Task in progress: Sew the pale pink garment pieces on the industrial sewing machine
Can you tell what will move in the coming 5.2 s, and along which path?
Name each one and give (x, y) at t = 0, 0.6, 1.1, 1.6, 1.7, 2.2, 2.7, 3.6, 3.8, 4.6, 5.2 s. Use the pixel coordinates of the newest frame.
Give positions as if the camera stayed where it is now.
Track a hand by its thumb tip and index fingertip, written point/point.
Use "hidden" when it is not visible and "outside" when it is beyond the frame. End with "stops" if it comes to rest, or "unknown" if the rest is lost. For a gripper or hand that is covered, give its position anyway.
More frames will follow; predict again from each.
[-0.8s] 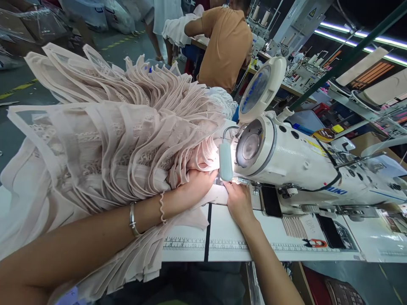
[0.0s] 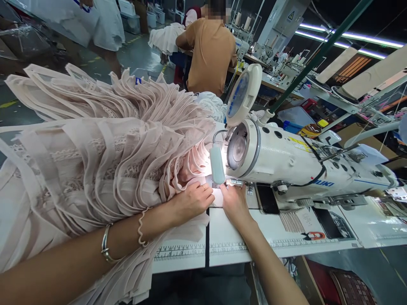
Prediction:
pale pink garment piece: (215, 197) (215, 195) (213, 192) (212, 194) (212, 195) (215, 195) (211, 192) (208, 187) (211, 191) (216, 189) (216, 190)
left hand: (206, 194)/(205, 201) (204, 193)/(206, 193) (203, 193)/(209, 187) (213, 215)/(220, 205) (213, 216)/(220, 205) (206, 202)/(214, 193) (204, 193)/(215, 192) (211, 202)/(218, 198) (208, 195)/(211, 199) (213, 199)/(220, 193) (213, 195)/(217, 192)
right hand: (229, 192)/(217, 182) (228, 191)/(216, 180) (224, 185)/(221, 183) (241, 192)/(239, 188) (238, 193)/(236, 190) (233, 195)/(226, 198) (221, 190)/(219, 190) (219, 201)/(215, 189) (221, 196)/(216, 188) (230, 193)/(216, 183) (229, 192)/(217, 183)

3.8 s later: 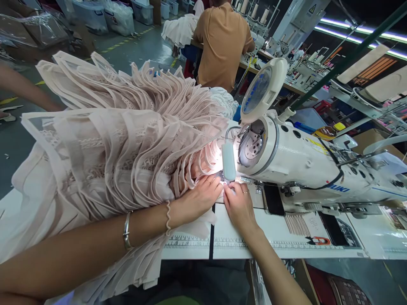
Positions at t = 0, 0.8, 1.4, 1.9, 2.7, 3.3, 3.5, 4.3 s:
left hand: (215, 191)/(217, 195) (219, 195)/(227, 190) (220, 191)/(224, 189) (219, 191)/(224, 187) (220, 185)/(225, 183) (215, 189)/(212, 196) (217, 187)/(216, 192) (217, 186)/(214, 193)
right hand: (227, 192)/(222, 185) (236, 191)/(223, 180) (235, 189)/(223, 179) (235, 188)/(223, 179) (236, 190)/(226, 183) (228, 188)/(225, 194) (230, 189)/(225, 192) (234, 195)/(223, 190)

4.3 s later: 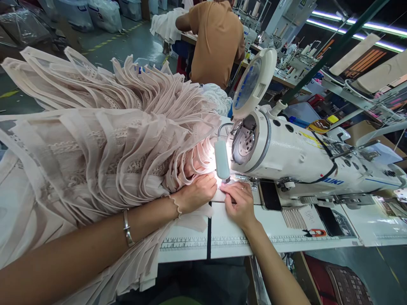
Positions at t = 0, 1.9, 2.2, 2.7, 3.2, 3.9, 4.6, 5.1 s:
right hand: (230, 193)/(219, 189) (231, 188)/(218, 178) (231, 187)/(221, 175) (232, 183)/(223, 187) (233, 185)/(221, 177) (231, 187)/(219, 176) (231, 185)/(219, 175) (222, 183)/(220, 178)

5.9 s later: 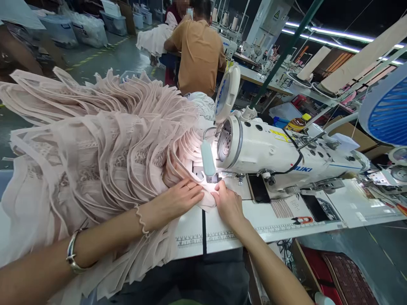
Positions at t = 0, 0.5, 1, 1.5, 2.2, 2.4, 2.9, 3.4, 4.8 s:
pale pink garment piece: (205, 195) (202, 193) (200, 188) (201, 189) (205, 190) (206, 189) (204, 187) (202, 187) (214, 188)
right hand: (216, 193)/(216, 191) (212, 190)/(213, 189) (212, 189)/(213, 190) (213, 189)/(213, 190) (212, 188)/(212, 189) (210, 189)/(211, 187) (211, 192)/(208, 190) (211, 195)/(206, 196) (236, 179)/(233, 176)

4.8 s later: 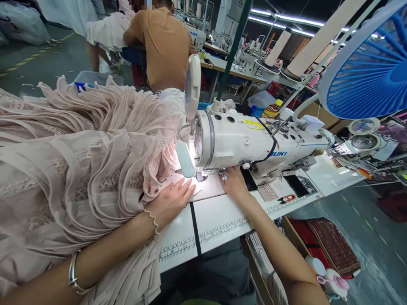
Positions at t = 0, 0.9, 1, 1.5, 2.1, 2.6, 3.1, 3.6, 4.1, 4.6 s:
left hand: (183, 191)/(193, 186) (191, 201)/(199, 193) (193, 202)/(198, 193) (190, 196)/(196, 186) (188, 193)/(200, 186) (192, 197)/(199, 188) (193, 195)/(198, 188) (196, 194)/(201, 188) (195, 193)/(201, 185) (195, 190)/(200, 183)
right hand: (221, 173)/(219, 171) (222, 179)/(218, 179) (213, 186)/(209, 187) (204, 183)/(201, 185) (202, 185)/(201, 185) (203, 184)/(201, 187) (201, 192)/(194, 184) (207, 183)/(196, 179) stops

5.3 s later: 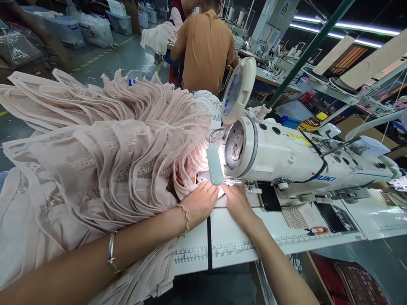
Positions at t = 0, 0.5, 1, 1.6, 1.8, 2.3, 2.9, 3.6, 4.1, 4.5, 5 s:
left hand: (214, 195)/(219, 189) (207, 188)/(211, 188) (210, 188)/(211, 188) (208, 193)/(211, 196) (210, 192)/(210, 196) (211, 193)/(210, 196) (207, 191)/(214, 189) (210, 191)/(205, 199) (201, 191)/(207, 191) unknown
right hand: (226, 189)/(215, 185) (231, 192)/(216, 188) (230, 193)/(217, 185) (219, 196)/(217, 200) (223, 191)/(219, 196) (229, 199)/(216, 196) (229, 197)/(216, 195) (228, 194)/(215, 186) (231, 193)/(219, 182) (227, 184)/(218, 180) (231, 189)/(218, 183)

